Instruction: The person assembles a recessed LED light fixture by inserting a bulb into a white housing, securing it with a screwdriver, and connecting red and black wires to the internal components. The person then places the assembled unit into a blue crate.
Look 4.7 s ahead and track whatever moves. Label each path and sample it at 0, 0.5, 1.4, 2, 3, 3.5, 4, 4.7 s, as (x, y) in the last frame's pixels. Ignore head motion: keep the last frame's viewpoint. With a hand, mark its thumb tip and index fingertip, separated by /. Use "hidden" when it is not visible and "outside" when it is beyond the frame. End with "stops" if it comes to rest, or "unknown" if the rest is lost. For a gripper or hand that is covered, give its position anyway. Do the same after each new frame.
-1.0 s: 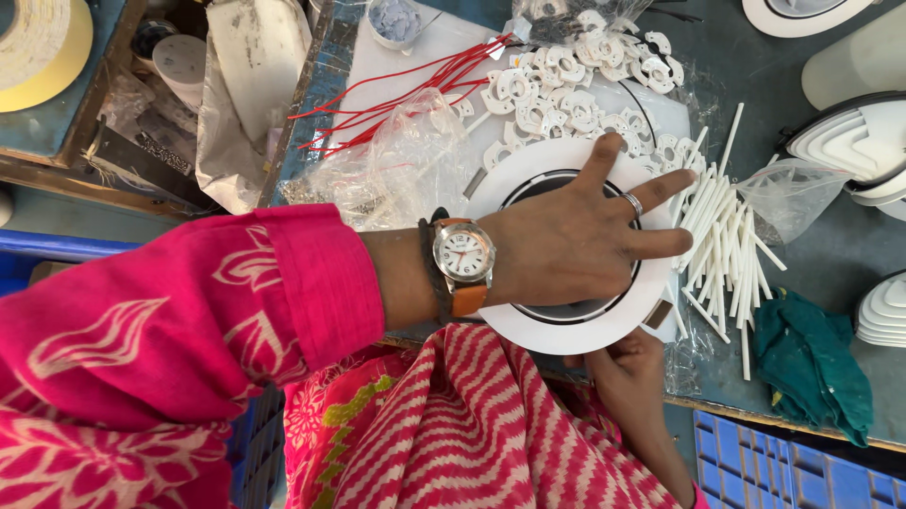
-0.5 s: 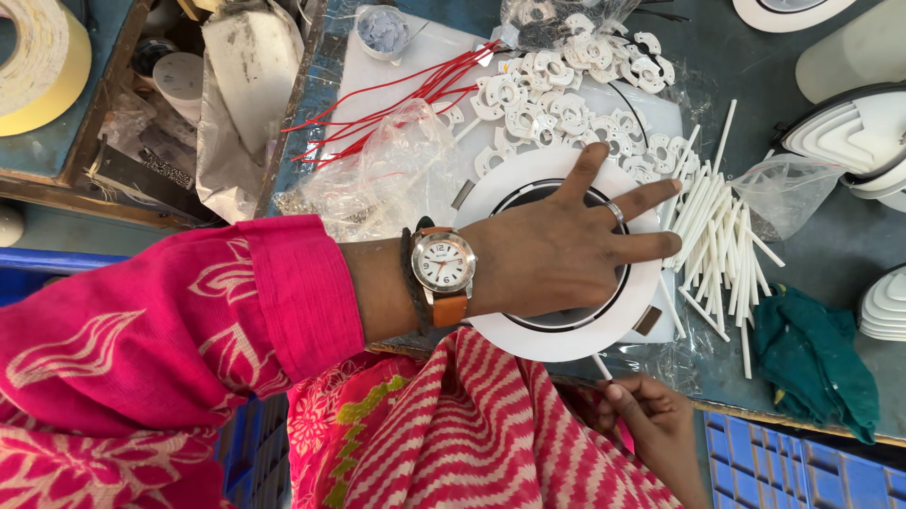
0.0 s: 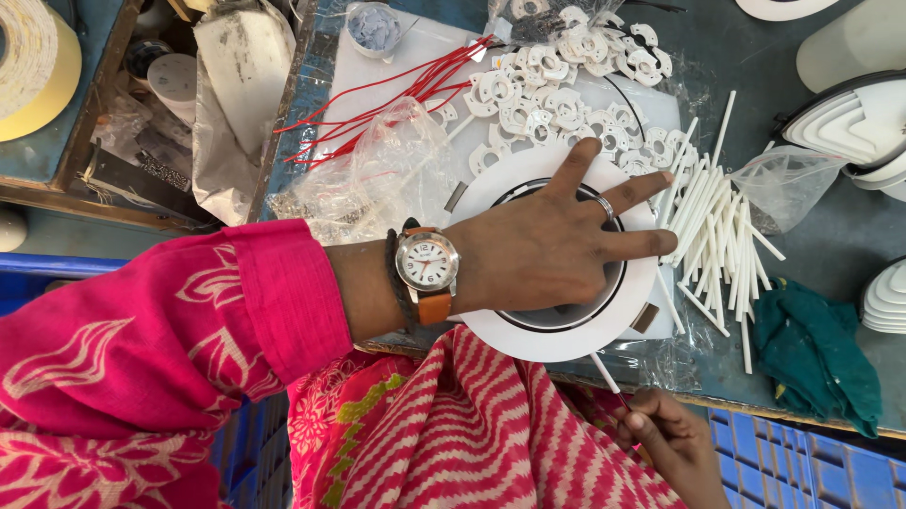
left hand: (568, 278)/(549, 280) (564, 270)/(557, 272) (549, 267)/(533, 267) (512, 363)/(503, 272) (508, 329)/(505, 296) (509, 333)/(502, 301) (538, 357)/(511, 291) (509, 349)/(499, 305)
right hand: (633, 416)/(628, 419) (614, 401)/(607, 402) (631, 390)/(626, 360) (571, 280)/(542, 253) (579, 256)/(536, 228) (588, 261)/(517, 227) (587, 282)/(544, 245) (583, 312)/(544, 280)

